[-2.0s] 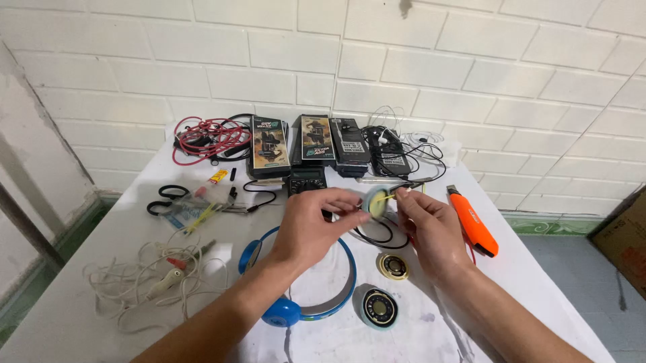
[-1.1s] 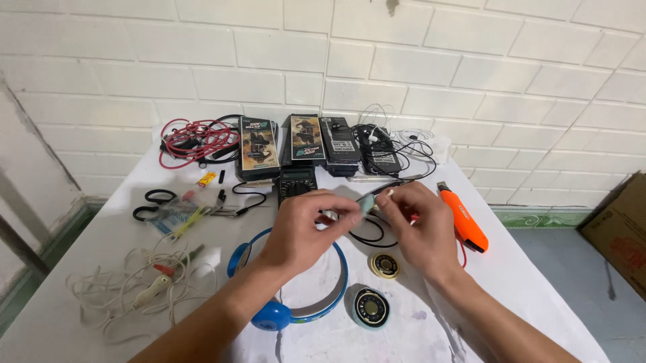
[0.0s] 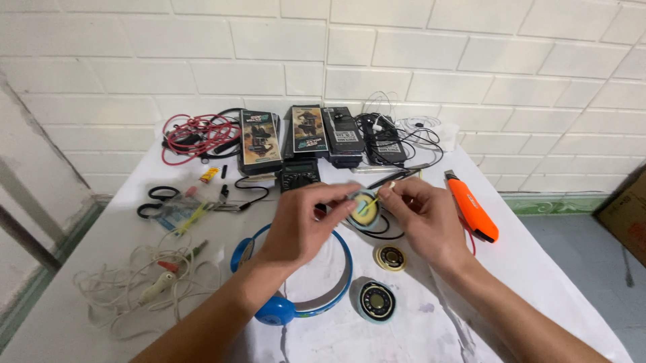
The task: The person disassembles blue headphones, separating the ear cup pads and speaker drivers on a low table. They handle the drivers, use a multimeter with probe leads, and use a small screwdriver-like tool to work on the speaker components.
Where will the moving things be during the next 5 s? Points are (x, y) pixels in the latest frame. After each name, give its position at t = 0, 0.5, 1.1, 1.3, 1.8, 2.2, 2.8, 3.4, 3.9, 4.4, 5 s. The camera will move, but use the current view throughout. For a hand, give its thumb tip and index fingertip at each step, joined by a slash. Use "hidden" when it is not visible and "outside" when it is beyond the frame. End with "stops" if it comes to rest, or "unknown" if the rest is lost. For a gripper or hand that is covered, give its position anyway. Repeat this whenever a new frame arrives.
light blue ear cup pad with yellow interior: (364, 208) (364, 205) (363, 211) (362, 212) (358, 216) (368, 194) (371, 202) (364, 196) (362, 202) stops
yellow cotton swab: (378, 197) (381, 195) (380, 196) (377, 197) (373, 203) (386, 189) (394, 183) (386, 187) (378, 198) (382, 195) (380, 202)
left hand: (356, 202)/(362, 183) (355, 211)/(363, 184) (353, 210)/(366, 188) (354, 210)/(366, 190) (356, 212)/(358, 180) (360, 213)/(362, 172) (363, 212)/(366, 183) (363, 198)/(365, 221) (351, 202)/(366, 202) (366, 216)/(370, 191) (356, 210)/(359, 185)
right hand: (382, 198)/(380, 202) (387, 188)/(386, 194) (383, 190)/(378, 192) (377, 199)/(373, 207) (373, 202)/(375, 201) (390, 184)/(384, 198) (392, 179)/(383, 192) (391, 180)/(382, 192) (378, 194)/(378, 200) (380, 190)/(374, 205) (384, 197)/(381, 197)

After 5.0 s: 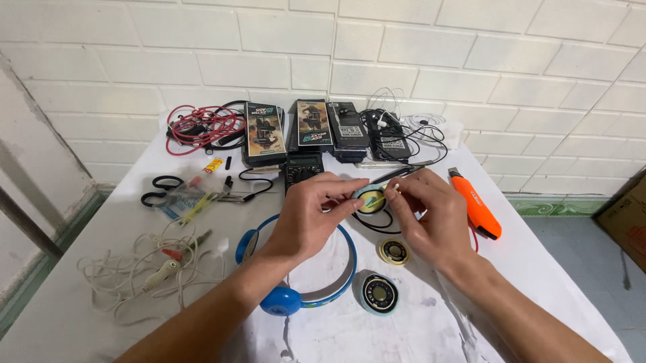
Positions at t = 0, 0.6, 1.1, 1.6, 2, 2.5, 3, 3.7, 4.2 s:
yellow cotton swab: (385, 196) (389, 186) (384, 195) (390, 187) (390, 184) (391, 184) (390, 190) (392, 186) (384, 196)
left hand: (361, 204)/(365, 179) (363, 208)/(369, 173) (360, 206)/(368, 185) (354, 198)/(359, 193) (367, 198)/(353, 183) (364, 198)/(364, 192) (360, 199)/(365, 181) (365, 207)/(373, 178) (360, 200)/(371, 179)
right hand: (389, 192)/(386, 191) (386, 178)/(380, 199) (388, 190)/(386, 191) (392, 181)/(385, 196) (394, 178)/(386, 188) (396, 177)/(388, 182) (392, 185)/(388, 189) (394, 175)/(388, 199) (389, 190)/(385, 190)

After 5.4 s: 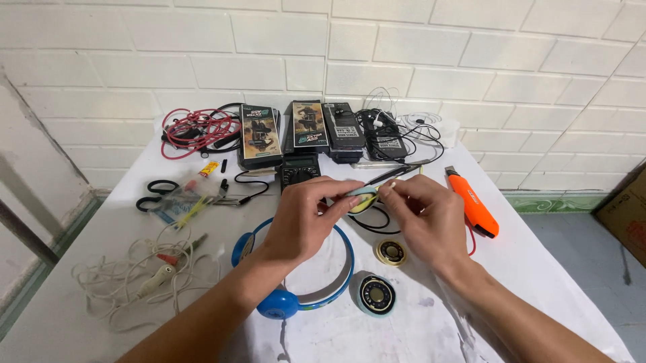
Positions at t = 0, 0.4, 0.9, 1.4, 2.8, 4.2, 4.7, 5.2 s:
left hand: (357, 198)/(363, 182) (359, 204)/(364, 174) (353, 194)/(359, 177) (364, 206)/(371, 179) (359, 203)/(364, 181) (357, 200)/(356, 187) (364, 218)/(369, 189) (359, 202)/(358, 185)
right hand: (383, 192)/(379, 189) (388, 186)/(385, 200) (384, 191)/(381, 194) (391, 185)/(383, 199) (394, 185)/(384, 192) (386, 182)/(383, 198) stops

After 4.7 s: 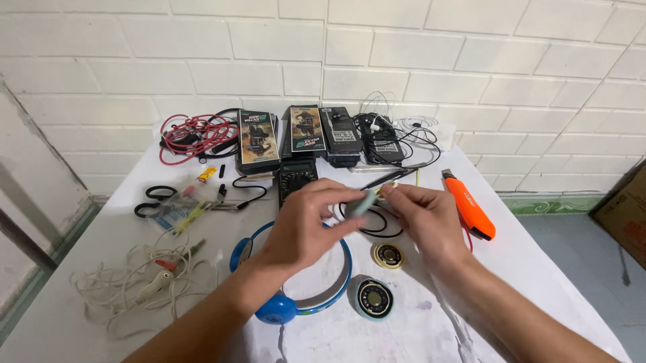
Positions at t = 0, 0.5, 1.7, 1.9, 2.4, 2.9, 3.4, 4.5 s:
light blue ear cup pad with yellow interior: (360, 206) (362, 196) (364, 196) (362, 195) (364, 209) (360, 200) (360, 203) (364, 190)
left hand: (362, 221)/(367, 192) (357, 206)/(355, 189) (354, 209)/(361, 186) (348, 207)/(355, 184) (361, 218)/(363, 191) (355, 206)/(352, 195) (361, 217)/(363, 196) (356, 202)/(353, 189)
right hand: (377, 189)/(370, 199) (381, 188)/(375, 195) (379, 189)/(375, 202) (384, 194)/(380, 199) (376, 192)/(369, 202) (377, 191)/(370, 206) (382, 188)/(379, 209) (379, 188)/(384, 214)

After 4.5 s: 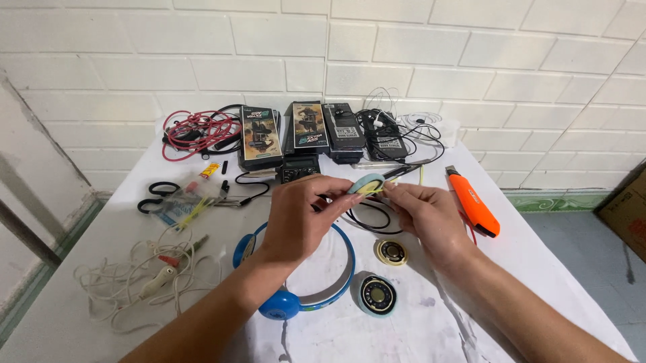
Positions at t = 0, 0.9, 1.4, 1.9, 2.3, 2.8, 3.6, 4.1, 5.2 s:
light blue ear cup pad with yellow interior: (367, 186) (360, 202) (358, 208) (358, 222) (359, 225) (361, 226) (368, 227) (360, 210) (359, 204)
yellow cotton swab: (383, 188) (368, 203) (367, 204) (367, 212) (362, 214) (374, 204) (382, 221) (383, 210) (376, 202)
left hand: (358, 197)/(355, 184) (350, 206)/(349, 197) (347, 213)/(350, 201) (346, 230)/(351, 211) (345, 232)/(350, 214) (354, 224)/(346, 203) (367, 240)/(356, 202) (368, 225)/(352, 201) (368, 224)/(356, 191)
right hand: (383, 183)/(387, 209) (380, 201)/(374, 197) (382, 200)/(372, 196) (375, 208)/(376, 214) (365, 215)/(360, 208) (380, 207)/(378, 196) (391, 227)/(386, 223) (398, 218)/(394, 218) (383, 211)/(372, 204)

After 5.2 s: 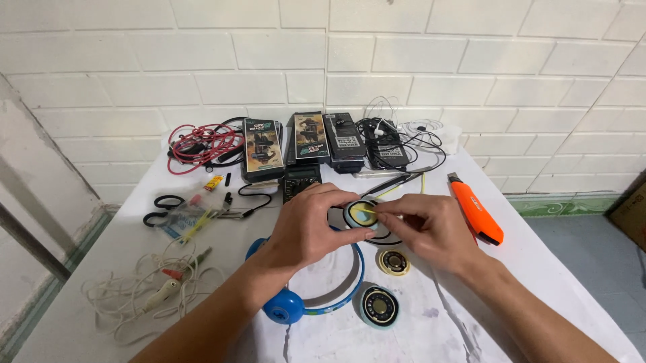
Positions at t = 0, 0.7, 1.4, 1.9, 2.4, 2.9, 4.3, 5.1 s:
light blue ear cup pad with yellow interior: (361, 214) (364, 226) (363, 212) (361, 211) (358, 213) (361, 215) (361, 236) (364, 227)
yellow cotton swab: (378, 212) (382, 220) (376, 203) (377, 206) (382, 207) (377, 210) (371, 228) (375, 223)
left hand: (371, 234)/(358, 201) (367, 255)/(380, 207) (353, 207)/(361, 196) (352, 203)/(360, 194) (348, 206)/(356, 195) (352, 210)/(360, 195) (356, 215)/(366, 210) (357, 211)/(367, 206)
right hand: (386, 220)/(375, 213) (386, 228)/(375, 221) (391, 209)/(381, 205) (387, 210)/(384, 217) (388, 212)/(382, 205) (386, 217)/(382, 217) (379, 233)/(369, 227) (385, 226)/(375, 220)

